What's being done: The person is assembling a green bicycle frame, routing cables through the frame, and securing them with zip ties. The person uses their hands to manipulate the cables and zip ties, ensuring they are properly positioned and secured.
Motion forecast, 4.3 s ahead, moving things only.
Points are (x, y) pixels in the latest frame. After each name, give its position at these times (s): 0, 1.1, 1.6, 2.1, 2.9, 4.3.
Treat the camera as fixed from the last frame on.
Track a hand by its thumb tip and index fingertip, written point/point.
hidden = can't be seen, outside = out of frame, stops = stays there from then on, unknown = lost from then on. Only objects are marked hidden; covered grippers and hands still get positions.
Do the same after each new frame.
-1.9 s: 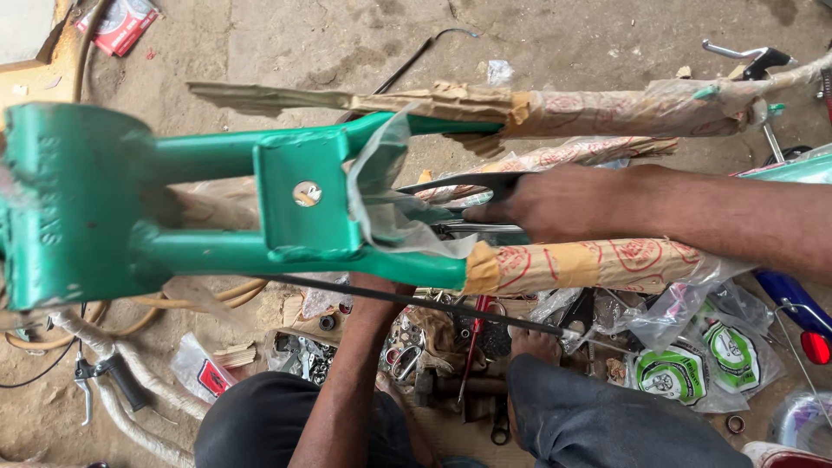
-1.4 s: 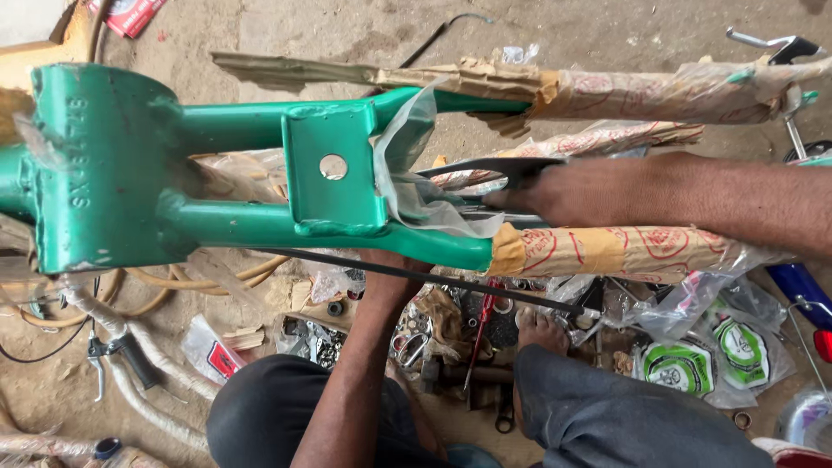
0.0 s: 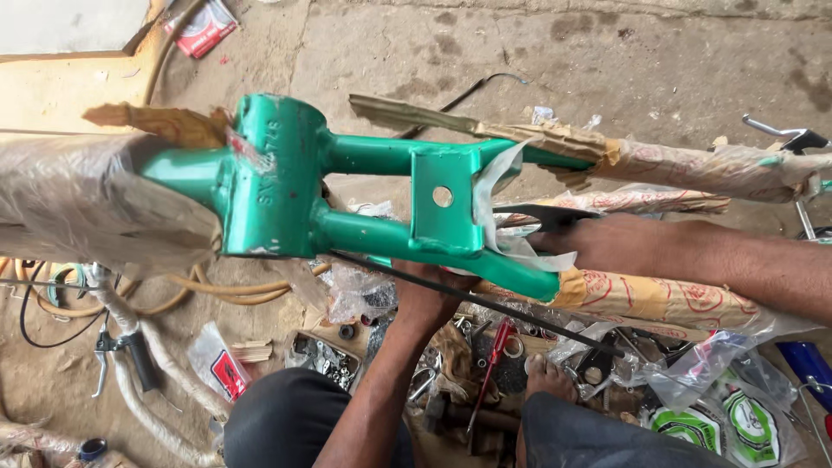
steel pliers: (520, 230) hidden hidden hidden (520, 256) (528, 227)
left hand: (486, 256)/(467, 244) (490, 259)/(461, 237) (492, 256)/(467, 236) (490, 248)/(454, 229) (447, 276)/(440, 280) (496, 264)/(471, 242)
right hand: (585, 265)/(543, 246) (532, 335)/(542, 330) (581, 257)/(575, 252) (584, 261)/(569, 251) (569, 275)/(513, 249) (563, 261)/(530, 251)

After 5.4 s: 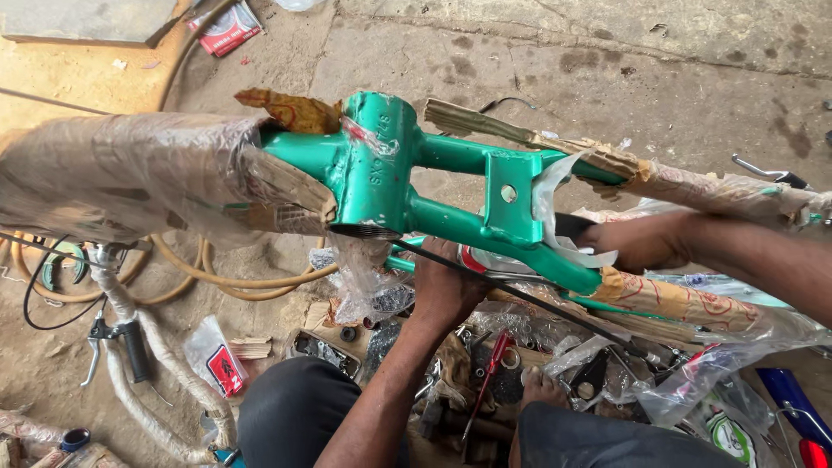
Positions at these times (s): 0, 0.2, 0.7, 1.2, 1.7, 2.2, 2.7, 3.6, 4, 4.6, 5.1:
right hand: (588, 270)/(583, 272) (584, 279)/(560, 270) (571, 282)/(538, 266) (575, 286)/(551, 275) (577, 278)/(556, 271) (577, 274)/(561, 268) (599, 266)/(564, 252) (584, 266)/(575, 262) (584, 275)/(583, 267) (598, 273)/(583, 271) (594, 277)/(586, 268)

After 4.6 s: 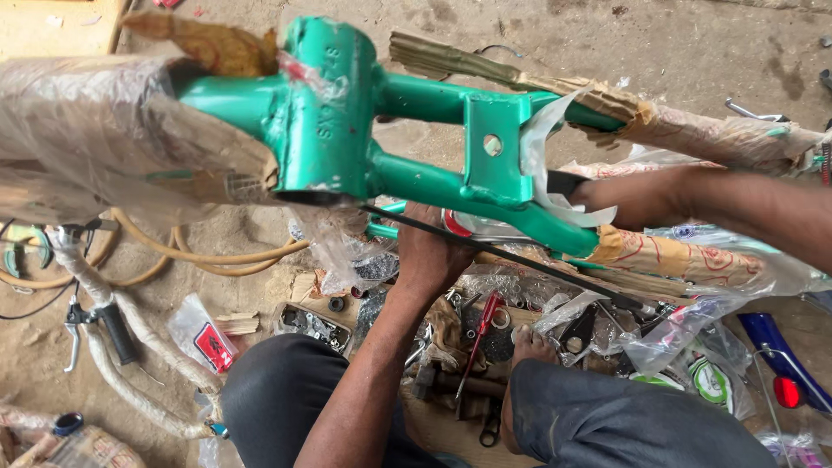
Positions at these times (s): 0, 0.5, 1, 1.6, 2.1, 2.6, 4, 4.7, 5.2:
steel pliers: hidden hidden hidden (759, 212) (651, 329) (814, 383) (520, 229) stops
left hand: (488, 230)/(465, 198) (487, 230)/(469, 202) (492, 229)/(466, 201) (480, 215)/(461, 207) (472, 235)/(457, 224) (471, 215)/(448, 214) (441, 249)/(436, 251) (430, 267)/(425, 268) (414, 260)/(410, 262)
right hand: (586, 228)/(571, 227) (583, 233)/(574, 224) (576, 223)/(579, 214) (733, 262)/(716, 233) (623, 385)/(631, 368) (800, 432)/(787, 398) (579, 254)/(522, 220) (546, 245)/(525, 224) (551, 245)/(516, 215)

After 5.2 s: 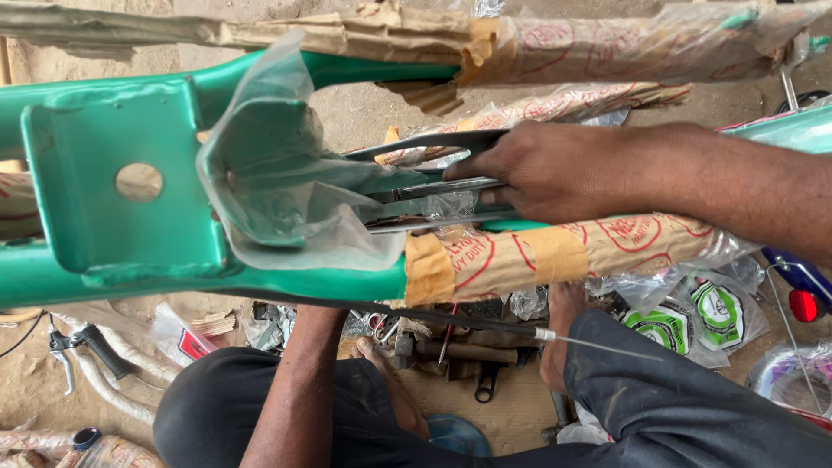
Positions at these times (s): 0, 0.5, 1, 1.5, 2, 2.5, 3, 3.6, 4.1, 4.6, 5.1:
left hand: (366, 235)/(363, 238) (369, 222)/(366, 223) (388, 225)/(384, 225) (374, 237)/(371, 235) (352, 263)/(349, 262) (344, 264)/(341, 262) (357, 243)/(355, 240) (366, 239)/(363, 236) (362, 240)/(359, 236) (365, 238)/(362, 234) (370, 230)/(367, 225)
right hand: (482, 209)/(441, 177) (530, 204)/(456, 179) (520, 197)/(489, 178) (483, 207)/(458, 185) (513, 215)/(453, 170) (519, 212)/(511, 208) (510, 220)/(488, 207) (526, 212)/(485, 181) (516, 210)/(475, 183) (522, 211)/(466, 171) (517, 211)/(467, 175)

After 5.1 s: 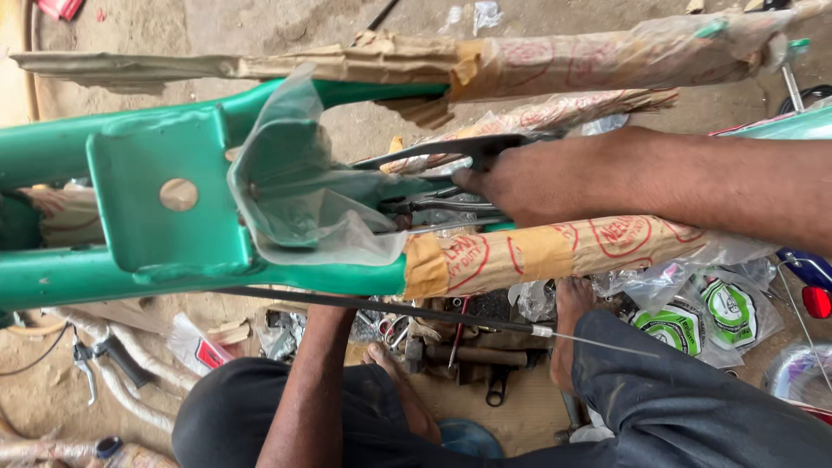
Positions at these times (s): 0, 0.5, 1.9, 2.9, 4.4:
steel pliers: (442, 205) (446, 208) (456, 187) hidden hidden
left hand: (378, 237)/(374, 232) (374, 241)/(370, 235) (399, 224)/(394, 223) (394, 180)/(381, 196) (375, 219)/(379, 210)
right hand: (518, 214)/(470, 181) (519, 218)/(486, 189) (538, 212)/(542, 198) (671, 393)/(616, 331) (416, 253)/(411, 257)

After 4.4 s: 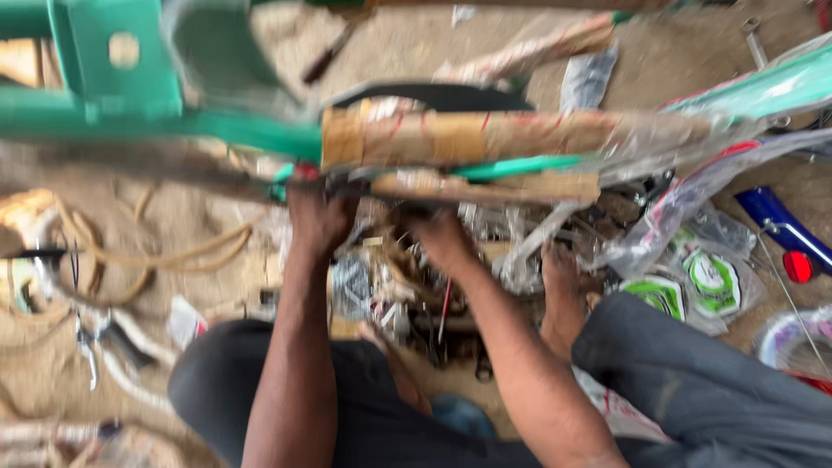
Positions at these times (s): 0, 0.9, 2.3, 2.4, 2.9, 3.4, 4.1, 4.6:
left hand: (355, 186)/(359, 178) (351, 172)/(352, 169) (374, 180)/(353, 173) (382, 182)/(362, 171) (378, 217)/(366, 200) (372, 187)/(360, 169) (374, 174)/(365, 171) (373, 175)/(364, 178)
right hand: (398, 222)/(393, 227) (398, 183)/(391, 186) (396, 204)/(397, 198) (399, 214)/(399, 206) (386, 215)/(398, 208) (406, 207)/(406, 224) (406, 203)/(402, 201) (412, 194)/(406, 185)

